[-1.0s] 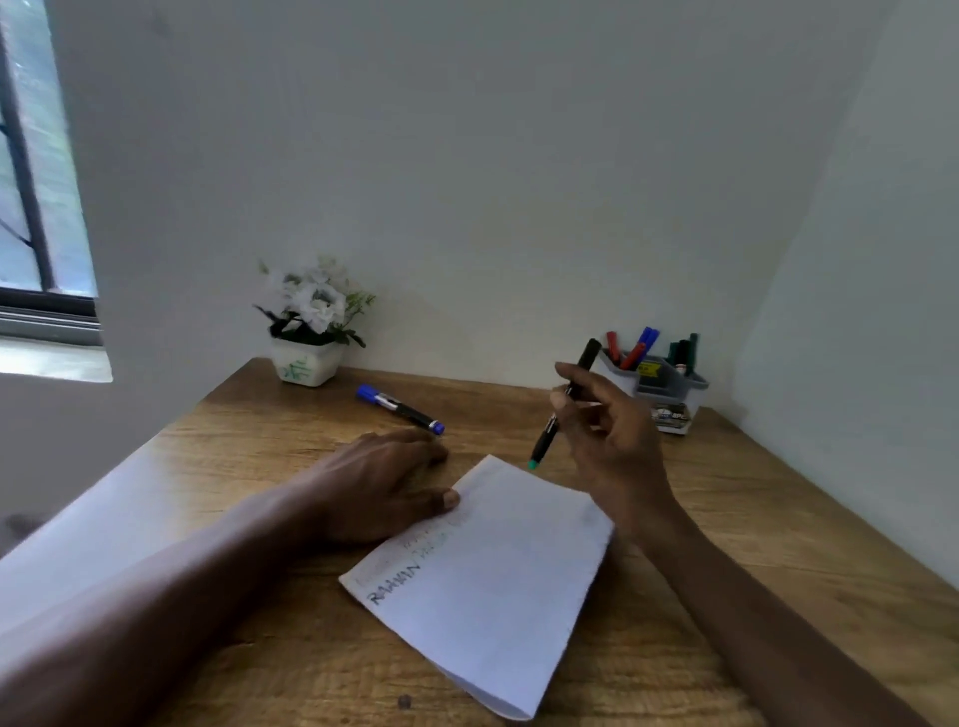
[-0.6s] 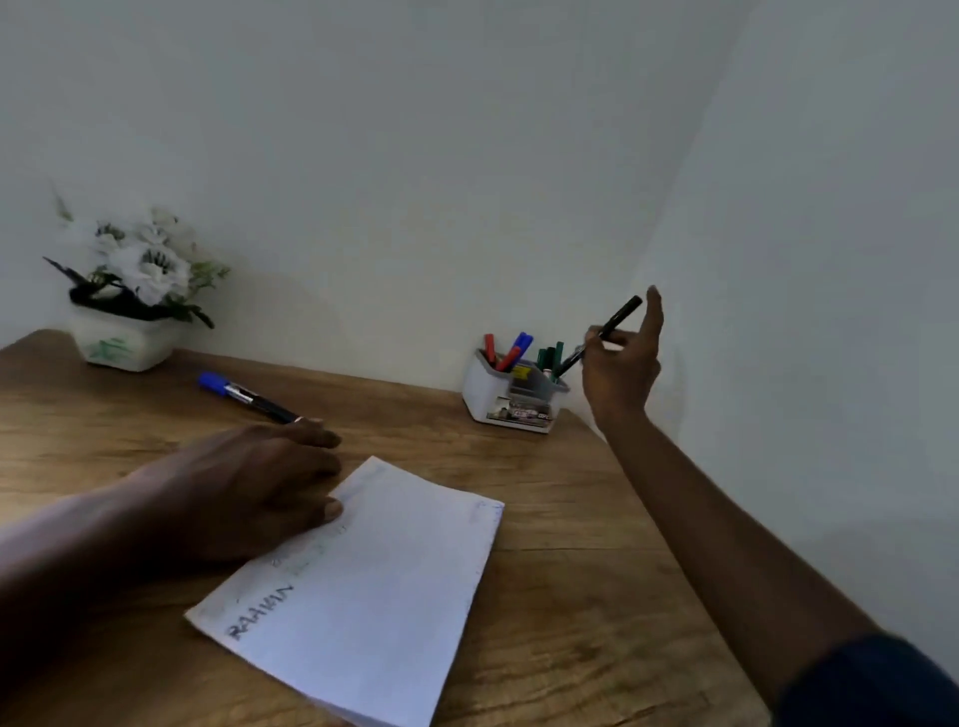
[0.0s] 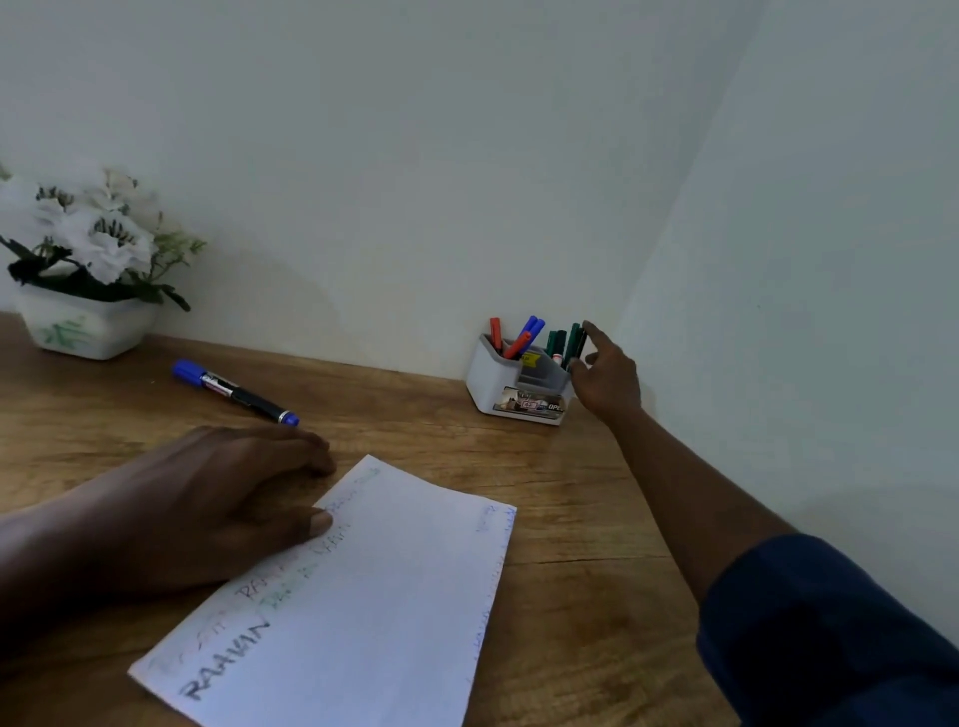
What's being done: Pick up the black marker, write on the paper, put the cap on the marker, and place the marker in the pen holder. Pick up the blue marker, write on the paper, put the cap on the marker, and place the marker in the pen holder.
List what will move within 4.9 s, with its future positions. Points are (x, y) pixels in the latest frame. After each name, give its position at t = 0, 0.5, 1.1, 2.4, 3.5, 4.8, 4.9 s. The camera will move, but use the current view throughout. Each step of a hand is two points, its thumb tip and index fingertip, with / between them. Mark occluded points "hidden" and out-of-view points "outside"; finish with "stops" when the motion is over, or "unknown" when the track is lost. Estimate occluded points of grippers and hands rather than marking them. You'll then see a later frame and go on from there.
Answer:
blue marker with black barrel: (240, 396) (240, 396) (231, 395) (335, 486) (438, 462) (405, 478) (404, 479)
blue marker cap: (189, 372) (189, 372) (179, 372) (281, 462) (241, 478) stops
left hand: (316, 529)/(348, 458) (316, 531)/(338, 452) (300, 544)/(300, 446) (276, 439)/(284, 451) (287, 523)/(235, 419) (268, 523)/(234, 428) (268, 525)/(237, 429)
right hand: (576, 361)/(590, 322) (563, 345)/(568, 292) (200, 398)/(218, 368) (299, 479)/(278, 448) (356, 429)/(351, 466) (327, 515)/(361, 521) (331, 519)/(361, 523)

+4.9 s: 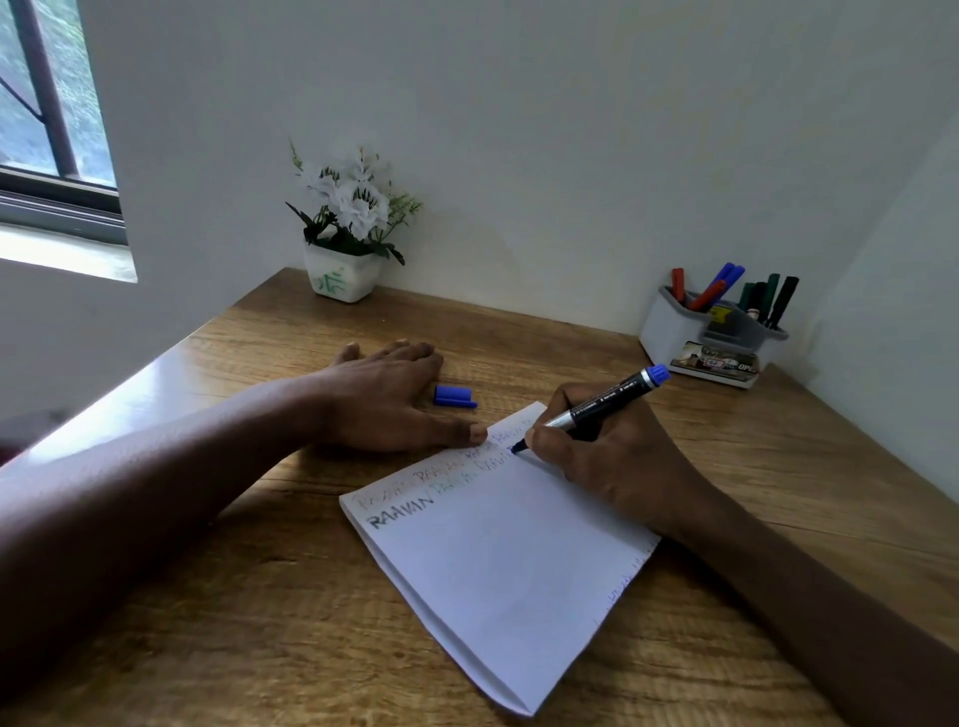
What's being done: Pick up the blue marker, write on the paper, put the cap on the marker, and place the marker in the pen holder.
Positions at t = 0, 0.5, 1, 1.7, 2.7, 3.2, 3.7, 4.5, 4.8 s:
blue marker with black barrel: (596, 406) (598, 406) (609, 402) (612, 401) (618, 399) (612, 401) (631, 365) (602, 368) (594, 373)
blue marker cap: (454, 396) (454, 396) (454, 396) (454, 396) (454, 396) (454, 396) (462, 370) (510, 365) (504, 371)
left hand: (479, 431)/(445, 359) (478, 433)/(445, 359) (477, 430)/(444, 358) (477, 430)/(444, 360) (479, 429)/(447, 361) (481, 425)/(448, 361) (465, 376)/(474, 360) (510, 374)/(517, 371) (509, 375)/(517, 372)
right hand: (526, 435)/(550, 444) (526, 433)/(551, 443) (538, 426)/(554, 436) (542, 420)/(550, 432) (552, 416)/(558, 429) (548, 415)/(555, 428) (608, 353)/(566, 357) (574, 357)/(559, 369) (565, 359)/(537, 363)

